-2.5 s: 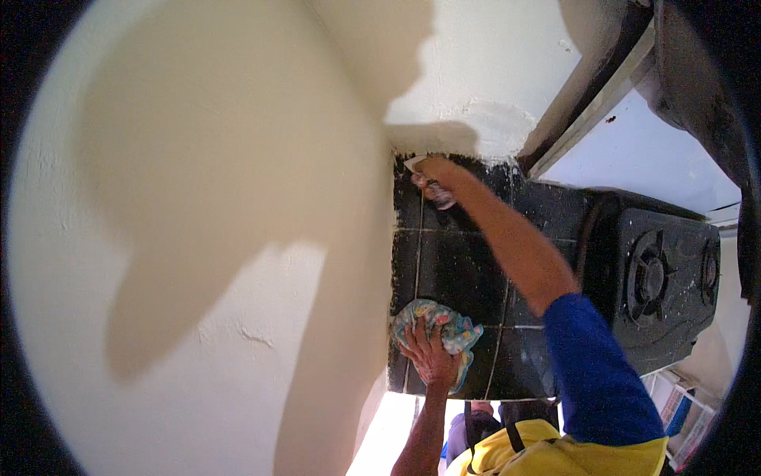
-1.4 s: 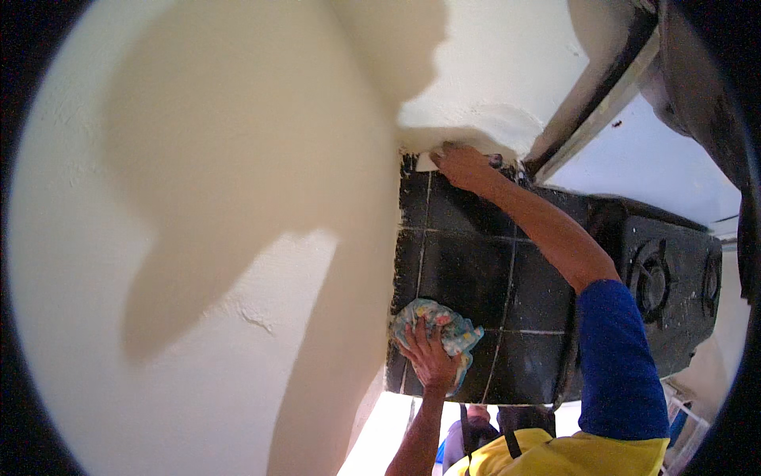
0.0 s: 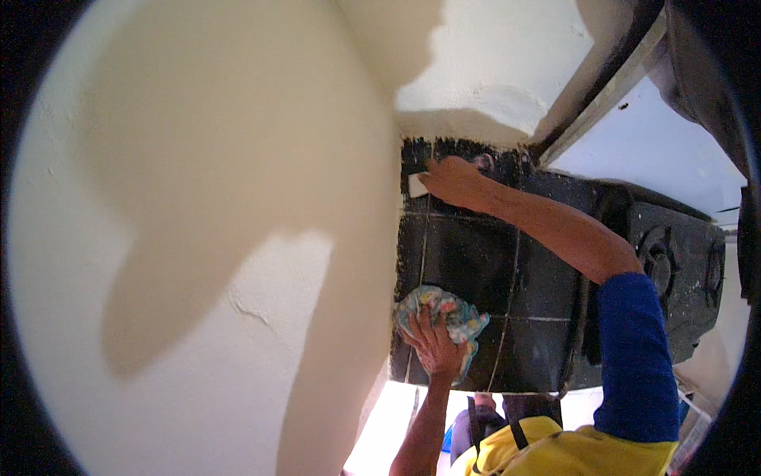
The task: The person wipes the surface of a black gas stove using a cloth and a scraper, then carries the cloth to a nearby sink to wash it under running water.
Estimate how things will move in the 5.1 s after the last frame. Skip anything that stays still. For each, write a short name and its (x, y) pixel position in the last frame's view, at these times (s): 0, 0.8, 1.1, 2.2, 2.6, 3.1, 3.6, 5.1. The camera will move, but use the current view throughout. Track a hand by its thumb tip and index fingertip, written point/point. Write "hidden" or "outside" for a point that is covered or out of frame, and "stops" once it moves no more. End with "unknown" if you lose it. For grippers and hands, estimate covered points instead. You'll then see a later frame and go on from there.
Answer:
metal scraper: (447, 175) (448, 186) (440, 176) (440, 188) (450, 205) (451, 214) (520, 188) (495, 196)
right hand: (433, 186)/(433, 182) (437, 200)/(437, 192) (429, 199)/(428, 193) (428, 204)/(425, 197) (438, 220)/(435, 215) (441, 229)/(439, 217) (512, 191)/(518, 180) (485, 173)/(480, 177)

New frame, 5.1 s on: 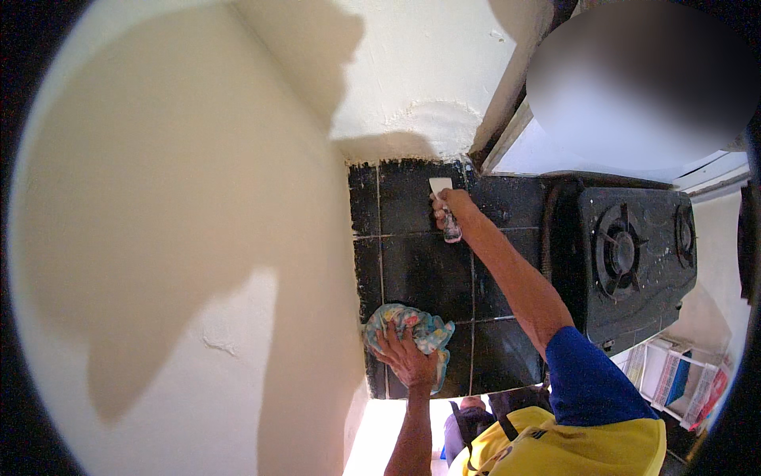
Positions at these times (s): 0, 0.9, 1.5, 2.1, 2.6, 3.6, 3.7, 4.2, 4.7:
colorful patterned cloth: (411, 332) (411, 332) (412, 331) (413, 330) (405, 328) (410, 329) (410, 327) (403, 331) (431, 312)
metal scraper: (446, 208) (458, 187) (421, 195) (409, 208) (498, 290) (498, 259) (502, 262) (513, 277) (657, 301)
left hand: (437, 340)/(406, 320) (432, 343)/(408, 323) (436, 342)/(408, 321) (438, 344)/(412, 326) (425, 342)/(400, 322) (428, 341)/(407, 320) (429, 342)/(407, 321) (416, 340)/(396, 320) (427, 312)/(411, 292)
right hand: (434, 188)/(429, 192) (444, 173)/(440, 180) (409, 183)/(406, 188) (401, 186)/(399, 191) (488, 270)/(482, 280) (490, 239)/(484, 247) (496, 242)/(489, 251) (511, 261)/(505, 263) (659, 298)/(645, 304)

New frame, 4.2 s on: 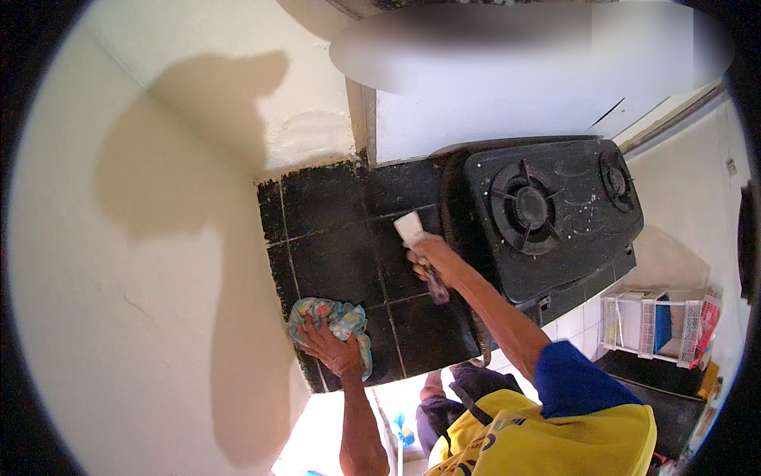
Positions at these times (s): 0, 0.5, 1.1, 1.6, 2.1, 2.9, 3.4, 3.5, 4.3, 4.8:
colorful patterned cloth: (333, 325) (348, 300) (406, 242) (397, 268) (393, 271) (396, 269) (494, 257) (512, 290) (526, 279) (535, 278)
metal scraper: (422, 255) (578, 242) (578, 334) (572, 205) (499, 143) (515, 151) (604, 272) (604, 281) (599, 244) (590, 215)
left hand: (348, 332)/(322, 314) (345, 301)/(324, 283) (420, 230)/(430, 225) (399, 286)/(400, 264) (400, 293)/(396, 269) (394, 282)/(387, 256) (490, 278)/(496, 267) (510, 308)/(517, 300) (528, 297)/(539, 281) (532, 295)/(536, 271)
right hand: (415, 240)/(411, 244) (579, 237)/(566, 249) (580, 330)/(574, 337) (565, 201)/(568, 198) (493, 155)/(488, 151) (506, 160)/(503, 154) (606, 266)/(599, 261) (609, 273)/(603, 268) (588, 251)/(579, 242) (583, 233)/(570, 231)

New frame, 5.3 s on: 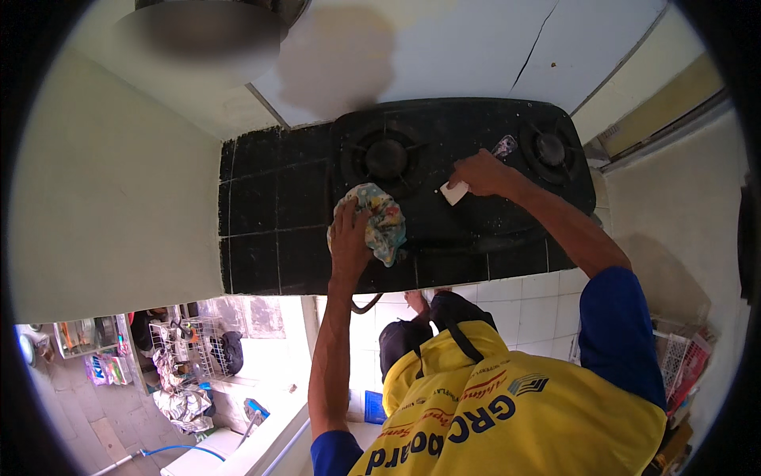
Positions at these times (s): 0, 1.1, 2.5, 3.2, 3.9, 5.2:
colorful patterned cloth: (371, 221) (407, 235) (428, 231) (438, 230) stops
metal scraper: (476, 171) (467, 198) (491, 208) (499, 219) (502, 192) (552, 219)
left hand: (371, 240)/(368, 213) (396, 248)/(402, 227) (420, 244)/(427, 222) (437, 243)/(444, 220) (435, 242)/(442, 221) (422, 244)/(432, 221)
right hand: (467, 188)/(451, 188) (456, 199)/(446, 188) (478, 205)/(468, 195) (487, 214)/(479, 200) (492, 200)/(477, 188) (545, 230)/(529, 221)

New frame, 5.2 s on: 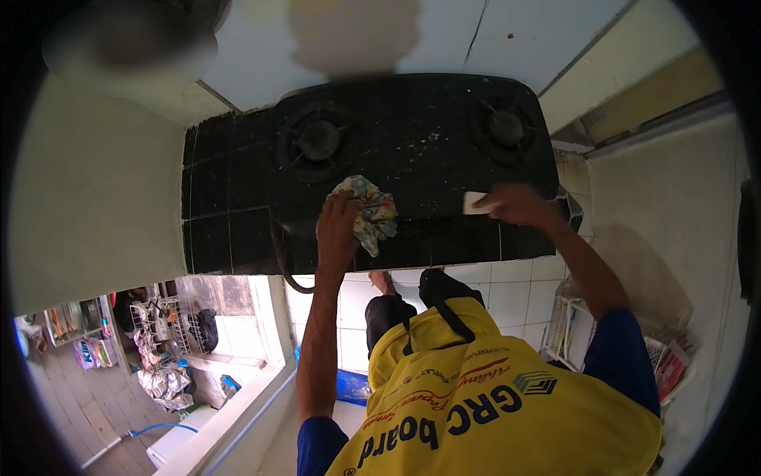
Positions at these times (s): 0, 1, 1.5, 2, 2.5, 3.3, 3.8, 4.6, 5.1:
colorful patterned cloth: (365, 212) (440, 203) (408, 156) (414, 143) (422, 110) (408, 174) (406, 174) (430, 127) (381, 110)
metal scraper: (499, 205) (524, 234) (516, 244) (526, 245) (544, 243) (501, 97) (499, 94) (569, 161) (549, 157)
left hand: (351, 227)/(359, 204) (453, 209)/(461, 191) (417, 151)/(424, 131) (423, 144)/(434, 123) (438, 118)/(449, 107) (426, 190)/(430, 166) (424, 192)/(428, 165) (432, 140)/(443, 120) (393, 125)/(391, 96)
right hand: (490, 216)/(472, 205) (516, 241)/(514, 220) (508, 253)/(507, 230) (519, 252)/(520, 231) (540, 236)/(542, 219) (487, 87)/(490, 81) (483, 85)/(485, 81) (568, 151)/(563, 149) (551, 149)/(544, 146)

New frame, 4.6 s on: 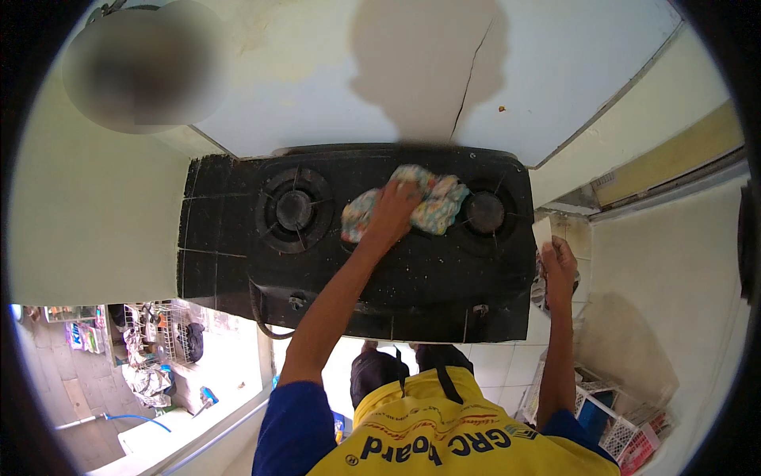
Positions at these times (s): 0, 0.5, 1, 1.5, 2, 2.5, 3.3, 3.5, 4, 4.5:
colorful patterned cloth: (407, 205) (358, 184) (339, 295) (396, 272) (338, 257) (330, 344) (491, 324) (509, 318) (502, 327) (477, 309)
metal scraper: (547, 253) (521, 253) (524, 283) (498, 297) (456, 302) (458, 362) (535, 386) (542, 400) (547, 372) (540, 326)
left hand: (407, 218)/(420, 198) (369, 199)/(368, 171) (345, 303)/(347, 281) (405, 290)/(413, 271) (360, 266)/(356, 245) (329, 352)/(322, 340) (500, 332)/(506, 319) (520, 329)/(529, 317) (502, 337)/(516, 325) (468, 323)/(484, 314)
right hand: (547, 243)/(544, 239) (523, 246)/(519, 239) (524, 274)/(521, 266) (496, 291)/(500, 275) (448, 306)/(456, 279) (448, 360)/(459, 340) (530, 382)/(538, 366) (545, 395)/(548, 384) (546, 364)/(552, 350) (540, 317)/(546, 300)

